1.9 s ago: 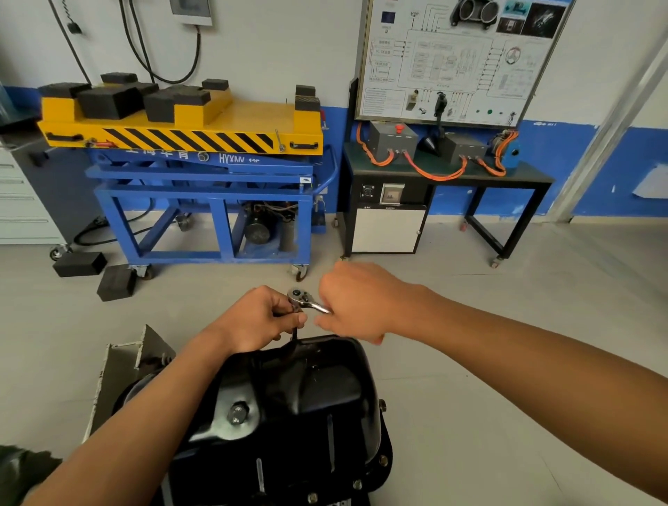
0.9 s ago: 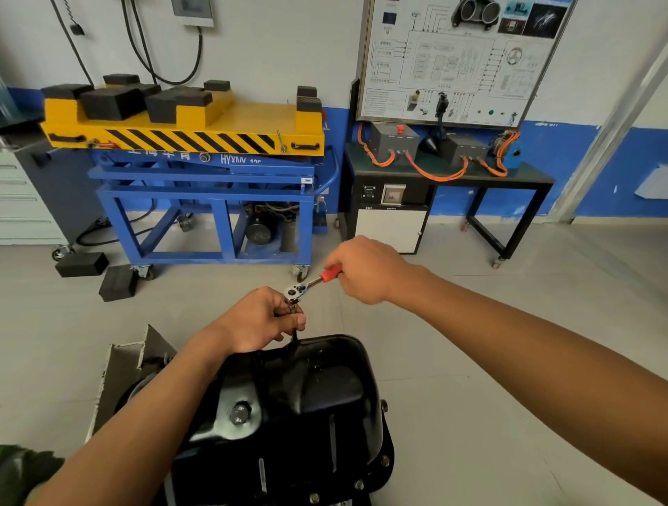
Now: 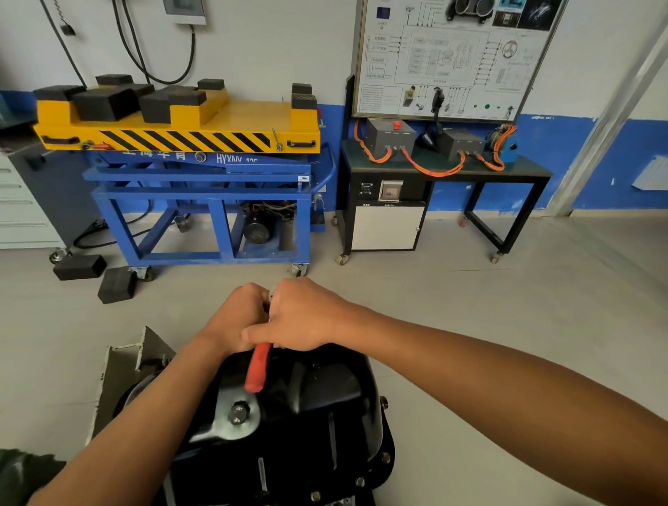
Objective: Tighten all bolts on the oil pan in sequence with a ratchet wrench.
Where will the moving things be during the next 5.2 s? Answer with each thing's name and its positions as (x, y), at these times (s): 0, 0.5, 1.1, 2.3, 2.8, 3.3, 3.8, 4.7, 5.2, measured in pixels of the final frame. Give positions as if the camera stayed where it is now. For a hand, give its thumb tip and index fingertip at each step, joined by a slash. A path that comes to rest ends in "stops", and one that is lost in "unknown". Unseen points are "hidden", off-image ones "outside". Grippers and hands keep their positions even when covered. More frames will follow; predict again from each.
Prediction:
red-handled ratchet wrench with socket extension: (263, 342) (318, 294) (293, 281) (302, 284) (318, 293) (289, 345) (296, 279) (291, 315) (297, 283)
left hand: (262, 330)/(265, 330) (301, 322)/(297, 327) (301, 323)/(297, 329) (305, 321)/(296, 330) (307, 316)/(296, 328) (269, 323)/(273, 332) (300, 320)/(297, 325) (285, 323)/(282, 331) (301, 326)/(296, 329)
right hand: (240, 337)/(280, 338) (336, 287)/(349, 286) (307, 269)/(302, 272) (332, 267)/(321, 276) (327, 292)/(343, 293) (264, 327)/(299, 323) (331, 278)/(297, 272) (270, 331)/(319, 345) (324, 268)/(312, 272)

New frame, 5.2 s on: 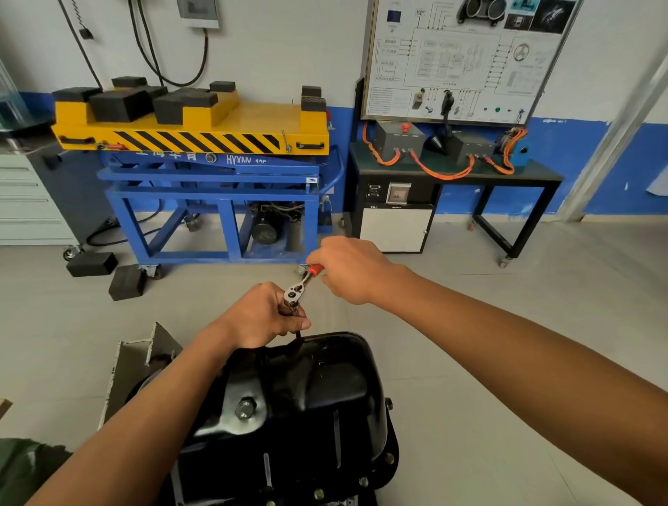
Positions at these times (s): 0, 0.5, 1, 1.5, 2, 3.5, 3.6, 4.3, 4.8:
red-handled ratchet wrench with socket extension: (304, 283) (297, 283) (316, 285) (317, 286) (329, 262) (356, 289) (357, 290) (355, 311) (352, 284)
left hand: (308, 325)/(302, 328) (312, 324)/(303, 330) (314, 323)/(306, 331) (313, 324)/(307, 331) (323, 302)/(322, 304) (345, 318)/(343, 322) (347, 318)/(344, 321) stops
right hand: (331, 268)/(319, 271) (301, 285)/(291, 265) (306, 307)/(329, 274) (316, 285)/(325, 278) (333, 261)/(347, 262) (363, 289)/(360, 277) (366, 293)/(363, 276) (365, 319)/(364, 312) (362, 278)/(351, 272)

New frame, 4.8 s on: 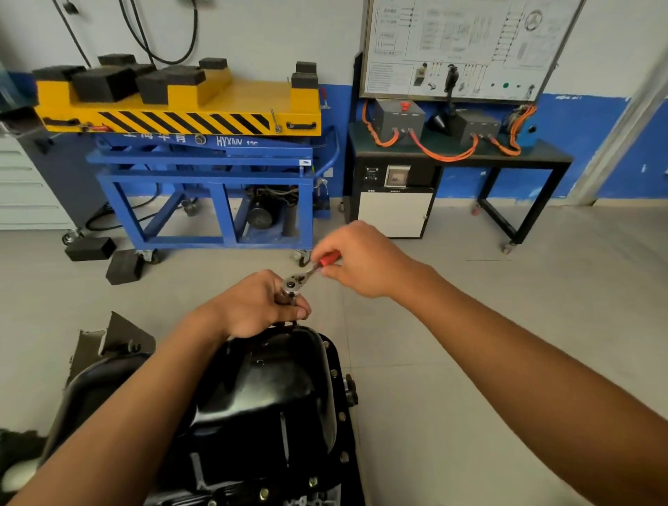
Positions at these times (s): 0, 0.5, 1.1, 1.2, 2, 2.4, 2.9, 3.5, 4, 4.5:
red-handled ratchet wrench with socket extension: (309, 273) (295, 280) (285, 282) (290, 282) (313, 298) (301, 299) (303, 263) (325, 279) (300, 309) (335, 278)
left hand: (303, 314)/(307, 314) (302, 302)/(286, 319) (302, 306)/(302, 308) (304, 308)/(305, 310) (304, 300)/(290, 317) (293, 305)/(281, 319) (310, 309)/(311, 318) (315, 305)/(295, 325) (295, 311)/(298, 317) (315, 309)/(315, 311)
right hand: (318, 267)/(308, 261) (307, 287)/(312, 278) (302, 258)/(294, 271) (300, 256)/(290, 274) (301, 330)/(348, 324) (282, 334)/(330, 316) (327, 244)/(319, 251) (339, 281)/(342, 279) (280, 351)/(323, 349) (357, 275)/(359, 267)

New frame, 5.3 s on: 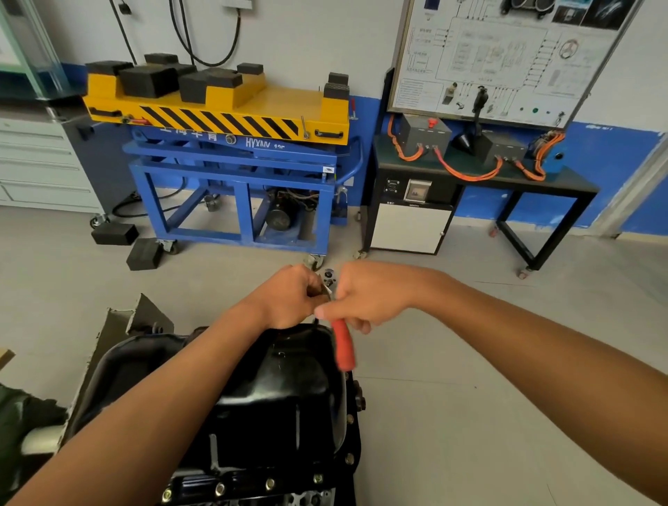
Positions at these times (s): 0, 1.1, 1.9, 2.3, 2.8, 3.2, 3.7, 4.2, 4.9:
red-handled ratchet wrench with socket extension: (334, 300) (324, 268) (332, 294) (313, 271) (337, 284) (319, 308) (321, 272) (335, 276) (333, 282)
left hand: (321, 304)/(312, 311) (332, 303)/(325, 315) (322, 301)/(314, 314) (327, 301)/(319, 312) (328, 303)/(317, 315) (305, 302)/(300, 310) (330, 302)/(328, 310) (328, 295)/(323, 308) (329, 303)/(326, 313)
right hand: (317, 311)/(354, 328) (330, 263)/(329, 264) (325, 304)/(353, 296) (343, 276)/(305, 268) (333, 292)/(362, 290) (302, 301)/(321, 316) (347, 254)/(315, 263) (322, 286)/(362, 276) (341, 282)/(358, 284)

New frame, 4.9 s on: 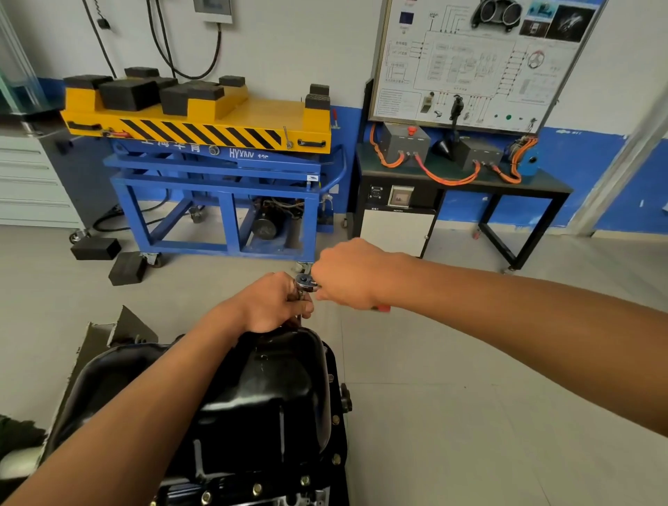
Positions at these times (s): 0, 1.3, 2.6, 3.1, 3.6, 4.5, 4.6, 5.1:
red-handled ratchet wrench with socket extension: (314, 285) (315, 290) (293, 323) (328, 298) (300, 268) (312, 291) (310, 286) (313, 276)
left hand: (311, 306)/(308, 315) (311, 303)/(307, 317) (290, 317)/(291, 322) (313, 307)/(314, 318) stops
right hand: (322, 285)/(338, 286) (314, 292)/(336, 287) (280, 310)/(315, 324) (334, 311)/(351, 302) (323, 270)/(285, 254) (308, 297)/(335, 292) (320, 281)/(337, 286) (296, 287)/(324, 279)

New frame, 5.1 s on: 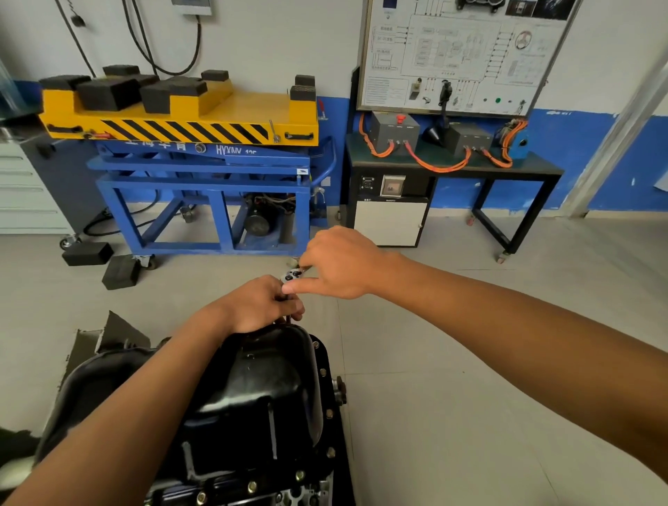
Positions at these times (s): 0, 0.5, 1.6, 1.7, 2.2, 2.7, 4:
red-handled ratchet wrench with socket extension: (300, 271) (293, 285) (345, 291) (345, 292) (345, 311) (330, 317) (325, 328)
left hand: (302, 302)/(302, 315) (297, 308)/(295, 318) (324, 311)/(319, 317) (325, 310)/(320, 317) (321, 319)/(317, 326) (313, 310)/(313, 292) (322, 308)/(309, 289)
right hand: (281, 284)/(312, 274) (270, 290)/(323, 292) (357, 297)/(363, 276) (356, 301)/(364, 286) (358, 323)/(368, 313) (351, 339)/(348, 340) (335, 377)/(362, 375)

